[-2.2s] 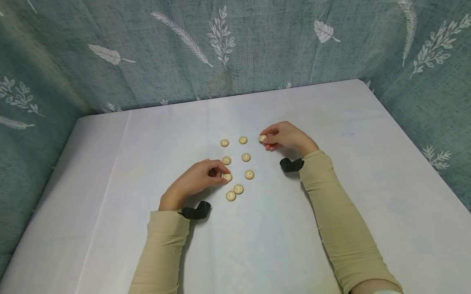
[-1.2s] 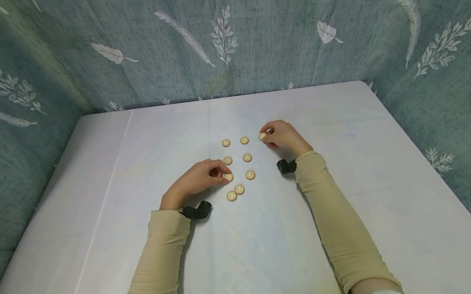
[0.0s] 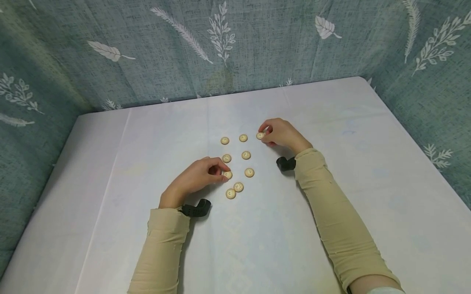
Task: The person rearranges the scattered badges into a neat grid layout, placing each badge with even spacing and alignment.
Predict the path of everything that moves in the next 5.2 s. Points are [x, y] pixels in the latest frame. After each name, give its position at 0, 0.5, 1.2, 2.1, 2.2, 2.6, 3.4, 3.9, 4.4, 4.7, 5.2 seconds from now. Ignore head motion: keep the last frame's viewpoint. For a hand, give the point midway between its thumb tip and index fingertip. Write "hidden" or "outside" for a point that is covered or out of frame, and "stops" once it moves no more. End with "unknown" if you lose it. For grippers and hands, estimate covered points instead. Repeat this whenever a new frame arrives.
right hand: [255, 137] [255, 137] [257, 132] [247, 121] [243, 124] [238, 141] [244, 157] [237, 178] [233, 188] stops

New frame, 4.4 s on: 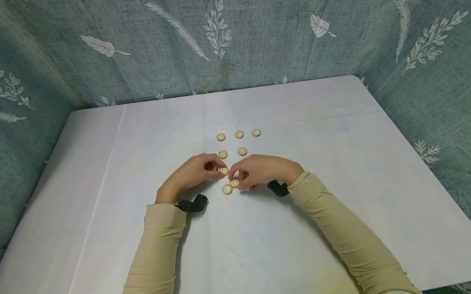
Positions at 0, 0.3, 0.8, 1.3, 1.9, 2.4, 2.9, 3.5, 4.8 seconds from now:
round gold badge: [235, 183] [234, 183] [235, 184] [236, 187] [236, 186] [238, 183] [244, 168] [260, 150] [261, 148]
right hand: [230, 184] [228, 182] [230, 183] [232, 185] [230, 188] [233, 184] [238, 170] [255, 153] [254, 149]

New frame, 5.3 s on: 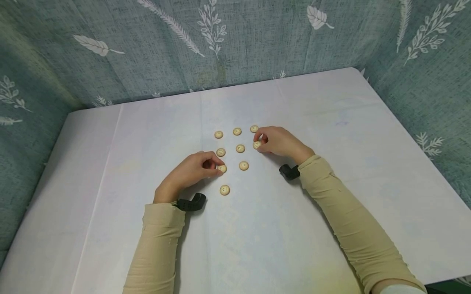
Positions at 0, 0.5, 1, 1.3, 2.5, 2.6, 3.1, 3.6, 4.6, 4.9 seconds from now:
right hand: [251, 146] [252, 147] [252, 147] [253, 146] [253, 145] [253, 145] [253, 147] [251, 140] [225, 170] [220, 187]

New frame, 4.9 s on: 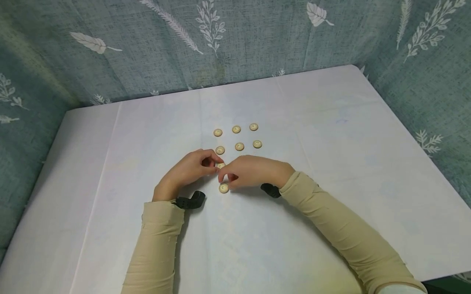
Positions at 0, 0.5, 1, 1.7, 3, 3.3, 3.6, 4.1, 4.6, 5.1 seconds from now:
round gold badge: [224, 188] [224, 191] [225, 191] [225, 192] [248, 158] [257, 151] [264, 147] [266, 154] [262, 160] [260, 160]
right hand: [220, 185] [220, 192] [220, 191] [220, 193] [242, 159] [250, 153] [257, 150] [261, 156] [256, 162] [255, 163]

